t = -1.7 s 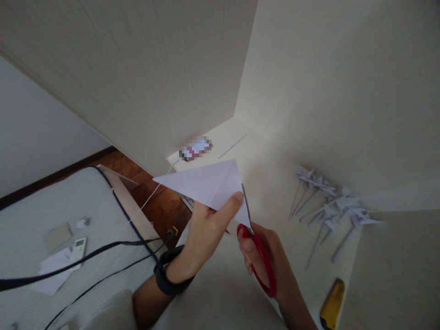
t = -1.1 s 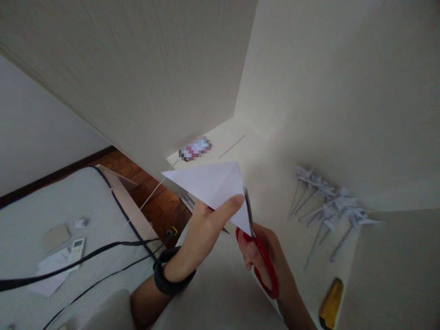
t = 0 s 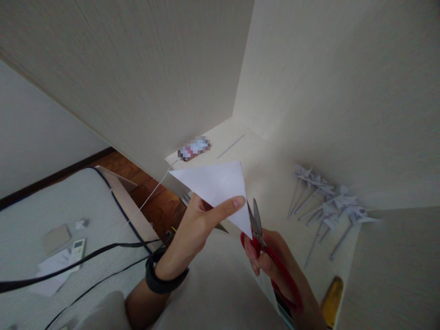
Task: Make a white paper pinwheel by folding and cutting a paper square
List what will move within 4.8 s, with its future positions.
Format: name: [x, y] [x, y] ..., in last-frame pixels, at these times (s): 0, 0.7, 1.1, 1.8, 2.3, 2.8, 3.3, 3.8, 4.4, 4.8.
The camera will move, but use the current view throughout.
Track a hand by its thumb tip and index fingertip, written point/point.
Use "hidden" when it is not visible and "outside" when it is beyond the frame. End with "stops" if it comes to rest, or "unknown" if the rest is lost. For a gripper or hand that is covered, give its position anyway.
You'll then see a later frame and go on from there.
folded white paper triangle: [220, 186] [218, 189] [217, 190] [213, 190] [213, 190] [216, 191] [216, 193] [216, 194] stops
red-handled scissors: [263, 250] [258, 233] [257, 232] [255, 235] [256, 235] [255, 231] [256, 231] [256, 231] [253, 231] [252, 230]
left hand: [243, 196]/[234, 190] [245, 198]/[239, 208] [243, 197]/[237, 204] [236, 194]/[231, 202] [235, 193]/[232, 201] [239, 195]/[234, 203] [241, 195]/[237, 210] [238, 194]/[236, 204] [236, 191]/[233, 202] [236, 190]/[233, 207]
right hand: [260, 255]/[253, 268] [250, 232]/[237, 231] [245, 228]/[241, 245] [242, 233]/[244, 247] [242, 233]/[243, 246] [246, 231]/[244, 244] [244, 228]/[241, 241] [243, 227]/[245, 243] [239, 229]/[238, 245] [237, 224]/[237, 245]

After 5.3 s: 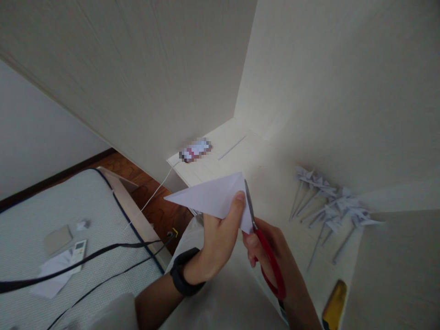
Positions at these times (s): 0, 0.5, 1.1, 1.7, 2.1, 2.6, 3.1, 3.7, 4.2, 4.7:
left hand: [240, 193]/[238, 206] [241, 193]/[240, 206] [240, 192]/[239, 203] [239, 191]/[238, 196] [240, 191]/[238, 202] [239, 190]/[238, 198] [239, 191]/[236, 199] [239, 191]/[237, 201] [238, 190]/[236, 196] [238, 190]/[232, 193]

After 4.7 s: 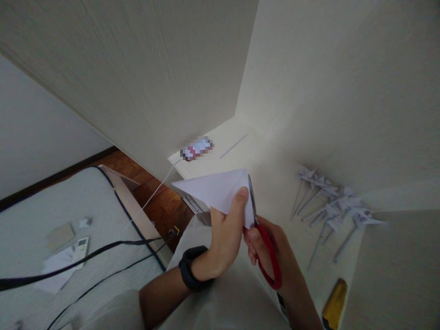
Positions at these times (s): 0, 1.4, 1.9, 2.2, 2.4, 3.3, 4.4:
folded white paper triangle: [221, 191] [247, 217] [246, 224] [241, 228] [240, 231] [229, 223] [249, 166]
red-handled scissors: [258, 230] [295, 216] [291, 221] [286, 218] [293, 207] [280, 216] [288, 218]
left hand: [240, 188]/[235, 191] [263, 232]/[261, 231] [246, 190]/[246, 202] [246, 190]/[244, 203] [254, 200]/[249, 216] [229, 204]/[233, 214] [246, 181]/[239, 186]
right hand: [240, 227]/[248, 245] [261, 219]/[271, 228] [262, 224]/[272, 231] [263, 223]/[269, 227] [268, 211]/[271, 212] [258, 217]/[262, 221] [264, 208]/[266, 223]

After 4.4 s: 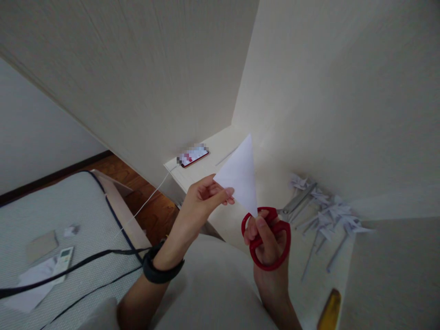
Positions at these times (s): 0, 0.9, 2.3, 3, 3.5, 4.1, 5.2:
folded white paper triangle: [241, 174] [243, 152] [244, 163] stops
red-handled scissors: [276, 224] [248, 252] hidden [251, 252] stops
left hand: [237, 187]/[231, 193] [233, 159]/[239, 134] [239, 167]/[243, 148] [238, 168]/[244, 149] stops
right hand: [254, 214]/[256, 229] [259, 265]/[240, 287] unknown

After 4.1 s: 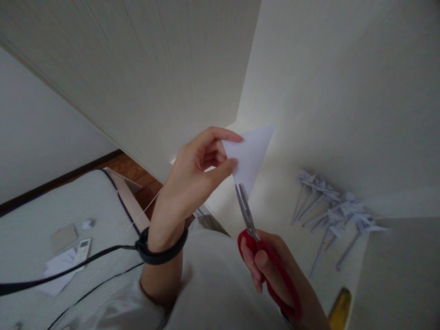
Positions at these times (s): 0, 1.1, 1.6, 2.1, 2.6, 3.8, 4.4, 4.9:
folded white paper triangle: [247, 157] [248, 158] [246, 158] [262, 190] [301, 190] [254, 215] stops
red-handled scissors: [256, 244] [256, 243] [257, 246] [306, 208] [358, 218] [327, 196] [305, 225] [290, 237]
left hand: [240, 162]/[244, 144] [241, 163]/[244, 145] [239, 163]/[243, 143] [253, 182]/[268, 165] [266, 203]/[278, 179] [272, 197]/[259, 201] [279, 190]/[253, 196] [281, 192]/[258, 198]
right hand: [255, 251]/[250, 268] [250, 246]/[247, 263] [247, 251]/[250, 269] [286, 224]/[283, 218] [305, 202]/[320, 205] [270, 206]/[293, 207] [317, 251]/[274, 232] [291, 248]/[264, 241]

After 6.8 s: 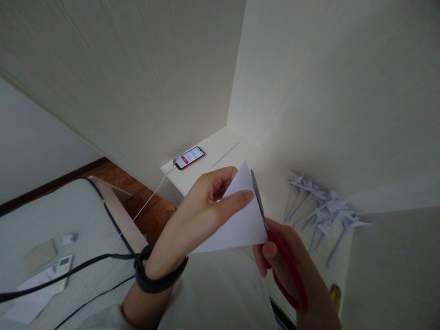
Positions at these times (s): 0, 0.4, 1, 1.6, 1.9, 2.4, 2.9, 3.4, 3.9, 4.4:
folded white paper triangle: [238, 218] [237, 220] [237, 222] [240, 220] [241, 216] [244, 207] [244, 199] [242, 197] stops
red-handled scissors: [271, 237] [271, 238] [282, 233] [277, 233] [280, 235] [282, 227] [277, 236] [275, 236] stops
left hand: [255, 192]/[243, 200] [257, 194]/[246, 200] [260, 201]/[247, 201] [249, 182]/[239, 201] [248, 180]/[238, 201] [266, 210]/[258, 202] [264, 197]/[255, 195] [260, 194]/[251, 194] [260, 194]/[252, 190] [258, 192]/[251, 188]
right hand: [266, 245]/[255, 256] [262, 243]/[262, 264] [284, 247]/[269, 254] [275, 245]/[260, 252] [284, 241]/[258, 228] [257, 224]/[257, 245] [266, 239]/[258, 230] [270, 242]/[255, 231] [270, 241]/[253, 227] [266, 238]/[254, 242]

